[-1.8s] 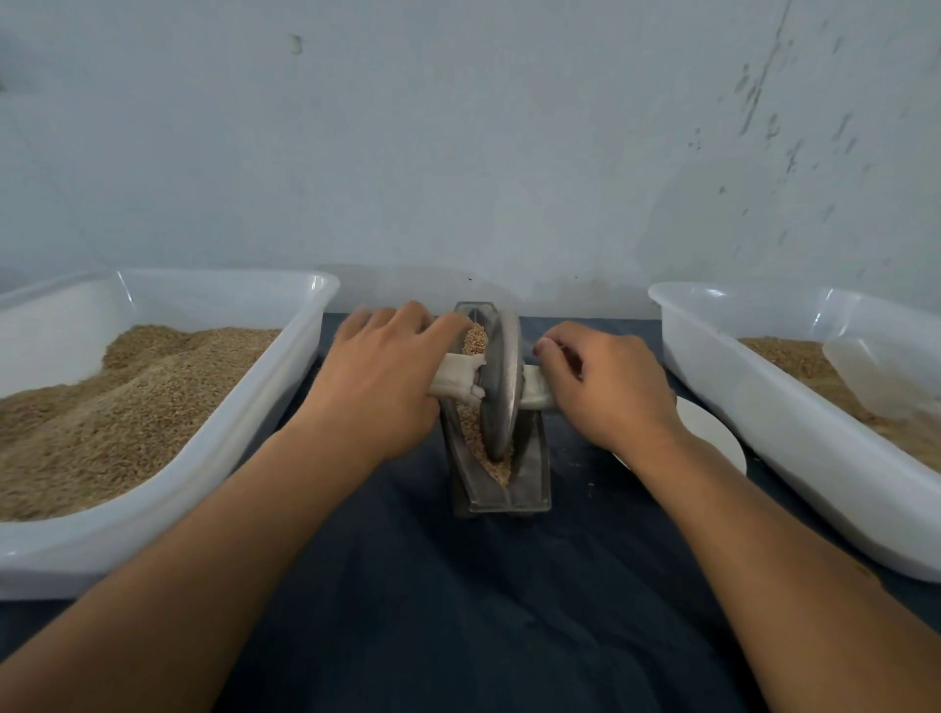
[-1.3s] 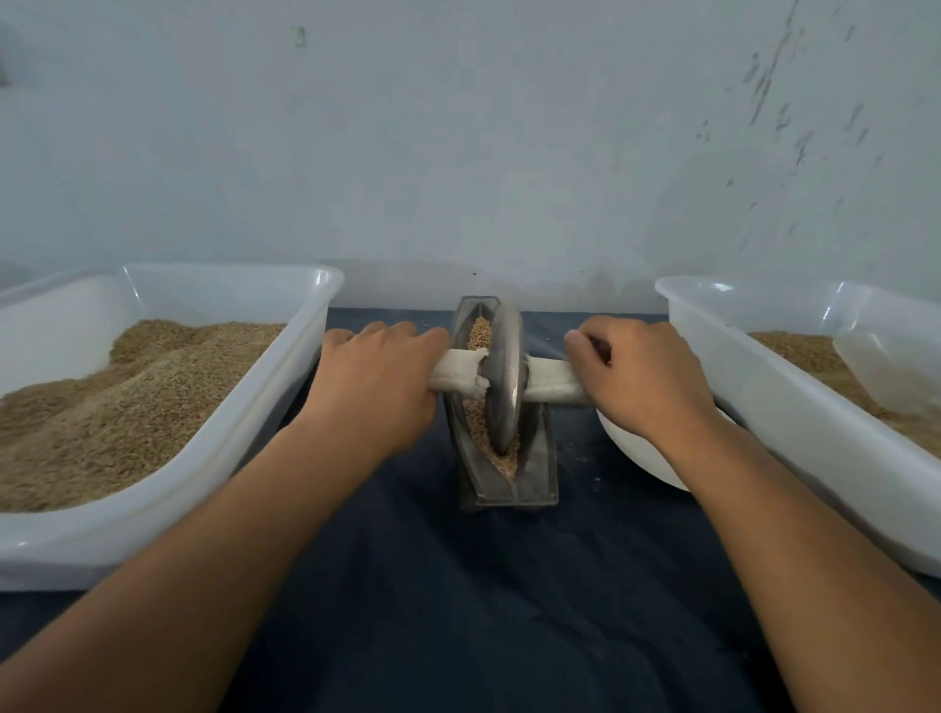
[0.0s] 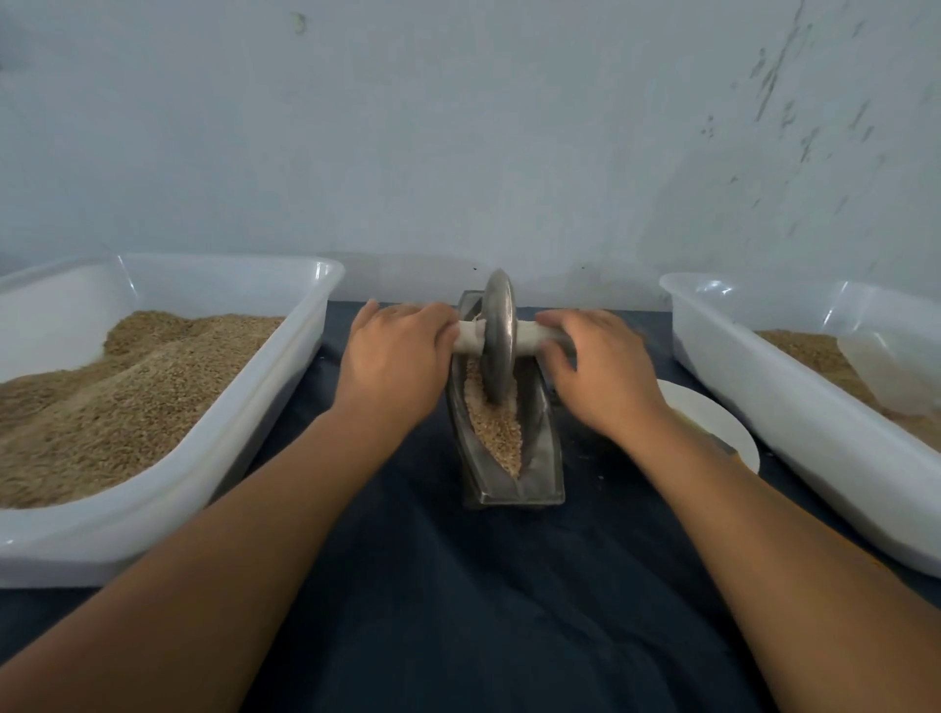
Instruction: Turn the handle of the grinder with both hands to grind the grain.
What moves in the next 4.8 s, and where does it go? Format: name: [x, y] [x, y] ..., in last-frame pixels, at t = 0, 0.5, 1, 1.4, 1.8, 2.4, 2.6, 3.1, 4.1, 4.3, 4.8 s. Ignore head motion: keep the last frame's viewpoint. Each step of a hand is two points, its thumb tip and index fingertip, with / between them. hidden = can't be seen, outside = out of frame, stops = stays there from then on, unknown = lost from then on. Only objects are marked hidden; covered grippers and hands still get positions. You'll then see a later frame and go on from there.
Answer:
metal grinding wheel with white-wrapped handle: [498, 337] [497, 326] [495, 351] [507, 375] [504, 371] [501, 325] [496, 317] [501, 331] [504, 377] [501, 367] [494, 337]
left hand: [446, 321]/[447, 322] [446, 299]/[449, 309] [446, 327]/[440, 335] [472, 329]/[445, 337] [462, 336]/[441, 345] [454, 310]/[450, 314] [452, 301]/[450, 307] [468, 297]/[454, 305] [449, 329]/[443, 336] [449, 315]/[442, 307] [449, 287]/[444, 289]
right hand: [547, 342]/[543, 318] [542, 320]/[526, 312] [545, 352]/[523, 328] [542, 387]/[551, 358] [542, 374]/[545, 354] [542, 304]/[541, 324] [543, 291]/[546, 314] [549, 310]/[547, 335] [549, 343]/[549, 362] [545, 331]/[555, 365] [534, 300]/[543, 331]

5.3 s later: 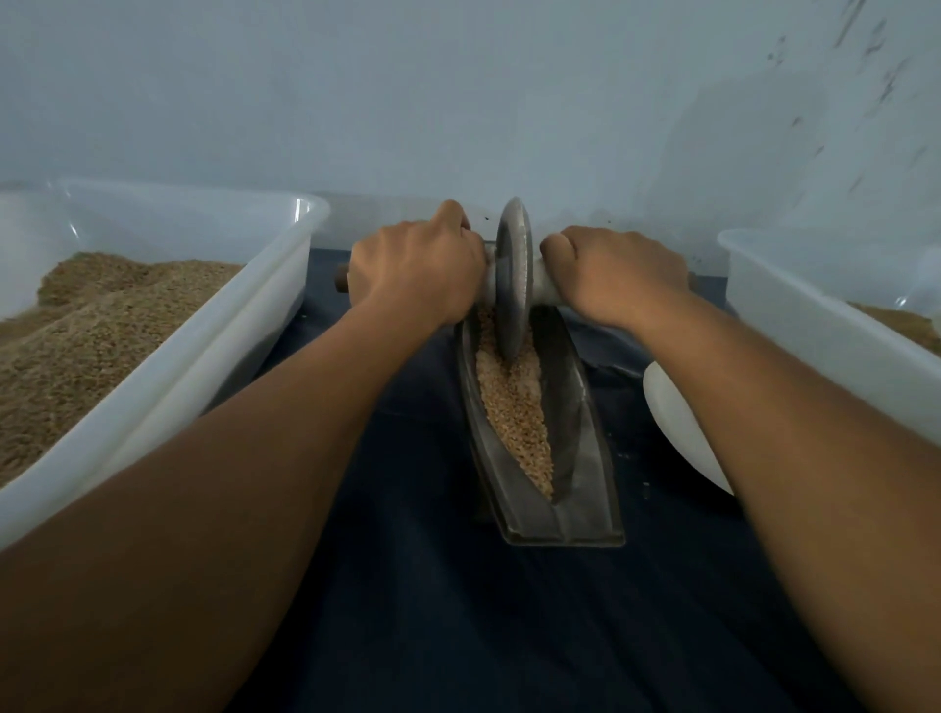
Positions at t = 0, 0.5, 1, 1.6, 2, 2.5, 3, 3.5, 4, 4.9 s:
metal grinding wheel with white-wrapped handle: [513, 281] [526, 308] [533, 344] [536, 362] [536, 360] [523, 329] [521, 289] [522, 295] [530, 337] [526, 326]
left hand: [456, 218]/[448, 232] [467, 249]/[449, 266] [480, 285]/[450, 294] [486, 310]/[430, 362] [489, 315]/[436, 346] [467, 279]/[427, 309] [468, 237]/[443, 255] [463, 246]/[433, 276] [475, 285]/[437, 302] [466, 275]/[435, 303]
right hand: [557, 233]/[571, 277] [584, 268]/[594, 322] [604, 305]/[609, 357] [613, 321]/[598, 350] [615, 318]/[602, 357] [582, 279]/[591, 326] [570, 246]/[568, 280] [578, 253]/[586, 307] [597, 291]/[603, 334] [585, 277]/[584, 304]

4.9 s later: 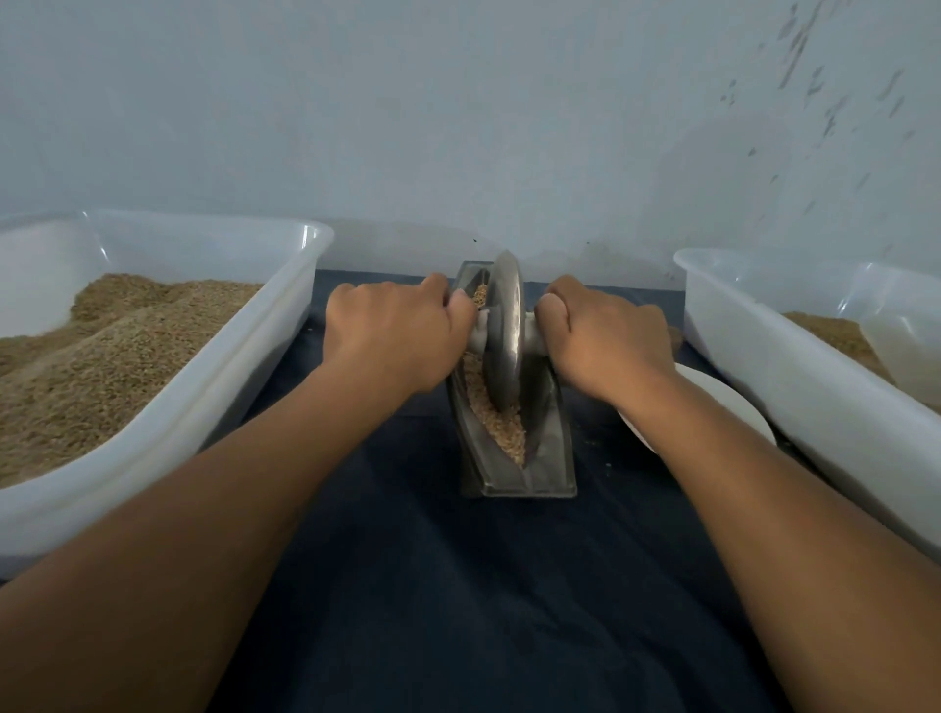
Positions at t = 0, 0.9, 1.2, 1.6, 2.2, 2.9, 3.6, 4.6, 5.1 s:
metal grinding wheel with white-wrapped handle: [506, 332] [506, 297] [502, 317] [517, 344] [506, 339] [497, 293] [506, 336] [499, 306] [506, 296]
left hand: [453, 288]/[427, 313] [456, 256]/[435, 278] [447, 277]/[424, 299] [471, 299]/[436, 307] [456, 296]/[427, 315] [453, 255]/[434, 277] [459, 297]/[430, 321] [452, 264]/[432, 287] [462, 249]/[439, 273]
right hand: [554, 289]/[556, 313] [546, 259]/[550, 287] [548, 274]/[555, 299] [566, 314]/[569, 350] [556, 302]/[562, 336] [536, 256]/[547, 296] [561, 298]/[566, 345] [545, 265]/[552, 302] [548, 265]/[553, 302]

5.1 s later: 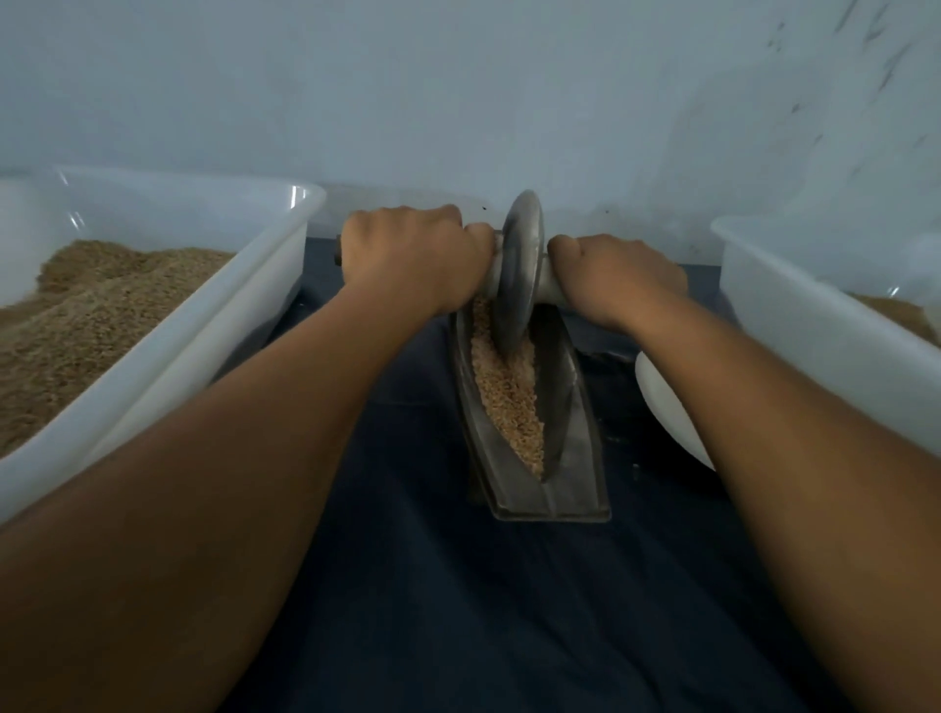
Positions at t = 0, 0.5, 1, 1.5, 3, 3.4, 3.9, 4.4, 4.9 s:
metal grinding wheel with white-wrapped handle: [519, 271] [523, 308] [532, 339] [510, 297] [523, 326] [520, 329] [512, 280] [511, 273] [526, 318]
left hand: [469, 216]/[443, 244] [473, 254]/[439, 286] [482, 282]/[443, 318] [460, 245]/[436, 282] [473, 279]/[433, 296] [473, 276]/[431, 298] [465, 227]/[441, 251] [461, 226]/[437, 252] [479, 267]/[440, 263]
right hand: [567, 235]/[571, 278] [588, 267]/[592, 321] [606, 296]/[617, 363] [569, 246]/[569, 281] [598, 284]/[598, 338] [589, 280]/[589, 326] [556, 236]/[560, 277] [562, 232]/[569, 284] [592, 275]/[591, 326]

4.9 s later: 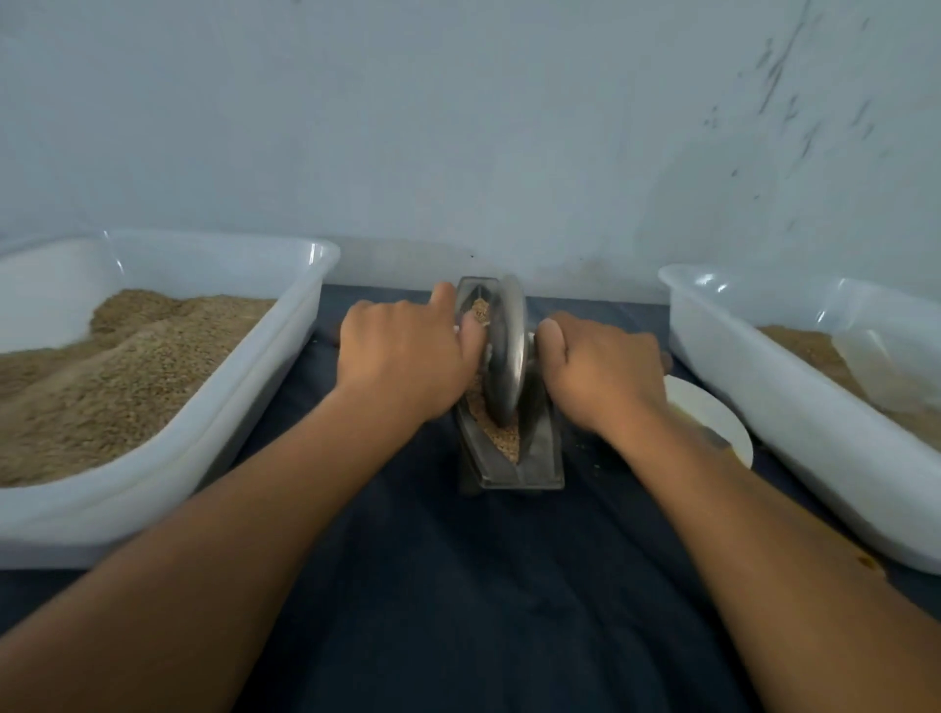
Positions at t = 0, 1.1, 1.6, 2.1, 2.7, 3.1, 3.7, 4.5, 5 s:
metal grinding wheel with white-wrapped handle: [506, 350] [496, 329] [499, 314] [499, 337] [513, 370] [501, 353] [496, 319] [500, 335] [515, 367]
left hand: [468, 310]/[436, 308] [452, 284]/[433, 311] [459, 271]/[441, 291] [457, 294]/[435, 318] [468, 315]/[438, 333] [457, 306]/[437, 335] [461, 276]/[443, 286] [459, 293]/[436, 318] [476, 311]/[439, 335]
right hand: [556, 316]/[558, 356] [539, 292]/[541, 327] [539, 279]/[540, 317] [548, 299]/[553, 343] [562, 323]/[578, 369] [552, 305]/[558, 350] [531, 282]/[533, 311] [544, 298]/[549, 342] [569, 333]/[581, 381]

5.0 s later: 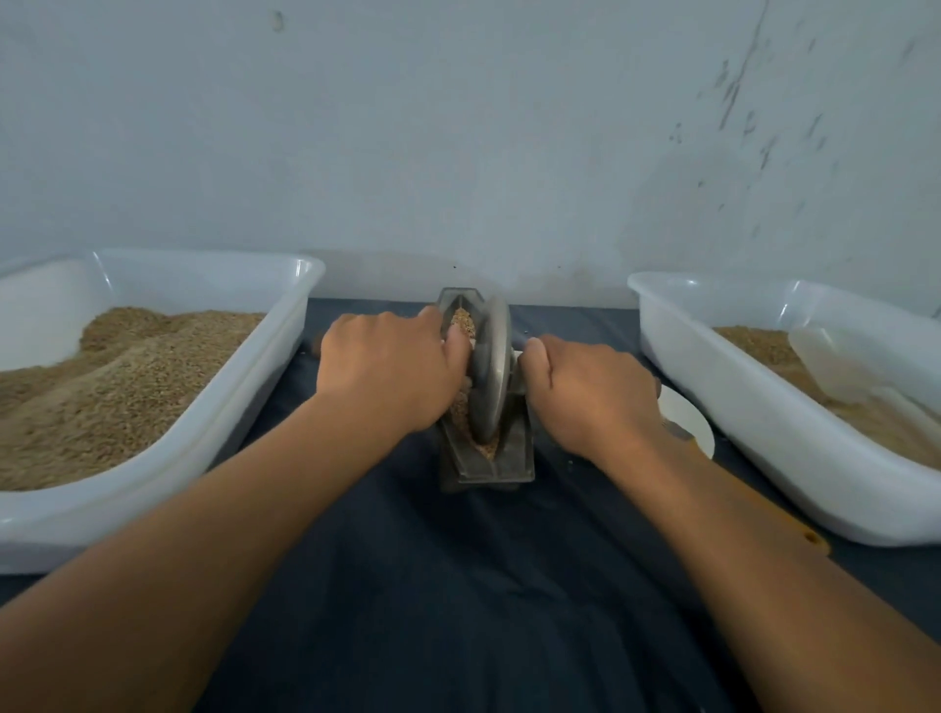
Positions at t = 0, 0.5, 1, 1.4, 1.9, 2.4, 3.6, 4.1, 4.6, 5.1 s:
metal grinding wheel with white-wrapped handle: [491, 369] [481, 344] [473, 315] [480, 324] [483, 360] [478, 362] [470, 321] [483, 357] [476, 364] [475, 334]
left hand: [454, 317]/[420, 341] [443, 301]/[422, 323] [435, 281]/[421, 291] [443, 283]/[426, 306] [447, 315]/[422, 339] [439, 318]/[418, 351] [431, 286]/[415, 310] [444, 311]/[424, 329] [434, 324]/[416, 352] [440, 292]/[424, 313]
right hand: [540, 335]/[553, 380] [520, 310]/[526, 345] [498, 281]/[502, 307] [512, 293]/[517, 329] [528, 321]/[541, 365] [520, 316]/[534, 360] [497, 286]/[508, 319] [523, 320]/[531, 360] [520, 322]/[526, 361] [507, 299]/[509, 328]

